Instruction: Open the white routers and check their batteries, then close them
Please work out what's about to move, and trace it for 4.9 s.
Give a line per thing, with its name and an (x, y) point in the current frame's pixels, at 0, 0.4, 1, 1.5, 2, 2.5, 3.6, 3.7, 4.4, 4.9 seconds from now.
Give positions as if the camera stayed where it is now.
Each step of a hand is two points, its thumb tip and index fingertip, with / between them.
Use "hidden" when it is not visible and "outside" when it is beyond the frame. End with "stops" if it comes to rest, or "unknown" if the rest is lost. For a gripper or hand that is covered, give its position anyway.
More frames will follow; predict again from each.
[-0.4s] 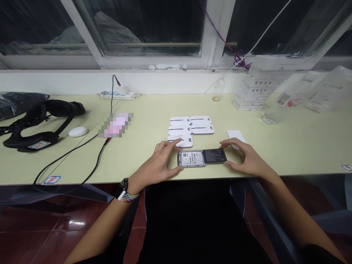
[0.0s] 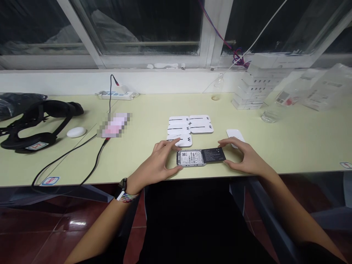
black battery: (213, 155) (213, 155) (213, 154) (213, 155) (213, 155) (213, 155) (202, 152) (200, 151) (191, 157) (191, 157)
right hand: (225, 159)/(219, 144) (224, 159)/(218, 144) (224, 159)/(218, 144) (224, 160)/(218, 144) (224, 160)/(218, 144) (225, 159)/(219, 144) (204, 156)/(196, 131) (201, 156)/(192, 132) (189, 162)/(185, 162) (231, 131)/(239, 130)

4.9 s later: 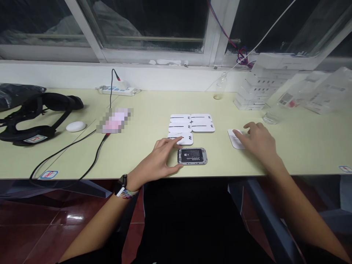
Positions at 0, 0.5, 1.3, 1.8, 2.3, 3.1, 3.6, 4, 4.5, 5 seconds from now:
white router: (192, 156) (193, 156) (191, 157) (191, 157) (192, 159) (192, 157) (193, 158) (212, 150) (209, 136) (200, 111)
white router back cover: (237, 139) (234, 134) (190, 155) (191, 156) (193, 156) (194, 154) hidden hidden hidden hidden
left hand: (182, 164)/(184, 137) (182, 164)/(184, 137) (182, 165)/(185, 138) (182, 164)/(187, 148) (182, 163)/(187, 154) (180, 160)/(192, 152) (181, 160)/(192, 149) (179, 157)/(188, 150) (179, 157)/(187, 153) (179, 157)/(187, 147)
right hand: (233, 131)/(241, 130) (229, 140)/(234, 132) (195, 165)/(183, 155) (192, 165)/(184, 155) (206, 164)/(195, 153) (207, 162)/(198, 145) (207, 161)/(196, 152) (220, 150)/(215, 142) (208, 142)/(201, 132) (200, 113)/(195, 110)

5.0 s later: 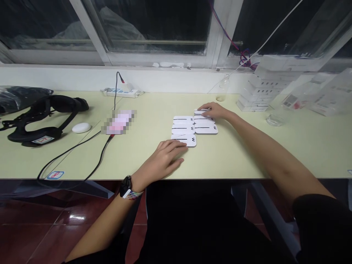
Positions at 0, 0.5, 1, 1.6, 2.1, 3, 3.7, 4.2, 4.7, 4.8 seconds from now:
white router: (206, 129) (206, 130) (206, 132) (210, 140) (210, 141) (206, 141) (209, 160) (199, 160) (197, 161) (196, 161)
white router: (203, 120) (203, 120) (202, 122) (202, 129) (202, 130) (206, 129) stops
white router back cover: hidden hidden hidden hidden hidden hidden (208, 159) (199, 159) (196, 160) (196, 160)
left hand: (182, 159)/(191, 149) (182, 159)/(190, 148) (181, 158)/(191, 146) (180, 156)/(191, 147) (180, 156)/(191, 147) (180, 157)/(191, 150) (181, 157)/(191, 147) (188, 168)/(194, 156) (186, 168)/(192, 157) (185, 168)/(191, 155)
right hand: (202, 115)/(197, 112) (204, 114)/(198, 110) (198, 118)/(197, 111) (199, 124)/(198, 118) (199, 125)/(198, 118) (210, 145)/(203, 144) (209, 152)/(205, 153) (210, 155)/(202, 155) (212, 166)/(206, 163) (211, 164)/(208, 165)

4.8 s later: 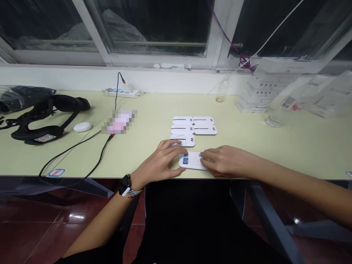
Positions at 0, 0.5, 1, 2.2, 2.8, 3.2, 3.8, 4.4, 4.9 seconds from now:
white router back cover: (194, 160) (192, 160) (191, 160) (243, 144) stops
left hand: (184, 168)/(189, 155) (183, 169)/(184, 153) (183, 169)/(184, 153) (182, 170)/(185, 146) (183, 170)/(186, 144) (183, 170)/(187, 143) (184, 170)/(184, 136) stops
right hand: (209, 165)/(207, 165) (207, 163)/(203, 167) (206, 165)/(202, 168) (247, 146)/(257, 155) (211, 162)/(207, 163) (198, 164)/(192, 164) (187, 160)/(185, 165) (184, 160)/(186, 164) (190, 165)/(186, 161)

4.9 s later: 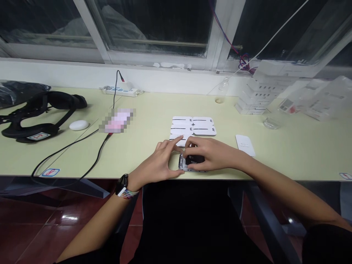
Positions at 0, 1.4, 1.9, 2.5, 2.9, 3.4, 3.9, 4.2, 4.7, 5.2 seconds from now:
black battery: (194, 159) (217, 160) stops
right hand: (190, 166)/(185, 161) (226, 166)/(224, 150) stops

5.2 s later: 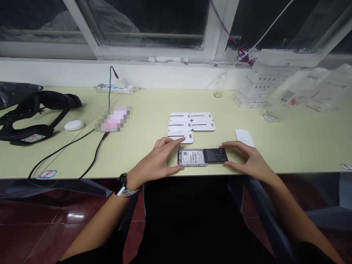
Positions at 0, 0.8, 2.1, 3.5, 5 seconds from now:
white router back cover: (244, 137) (244, 137) (244, 137) (244, 137) (190, 157)
black battery: (216, 155) (216, 155) (215, 155) (190, 157) hidden
right hand: (224, 161)/(222, 145) (224, 161)/(222, 145) (223, 160)/(221, 144) (197, 160)/(199, 164) (191, 165)/(182, 154)

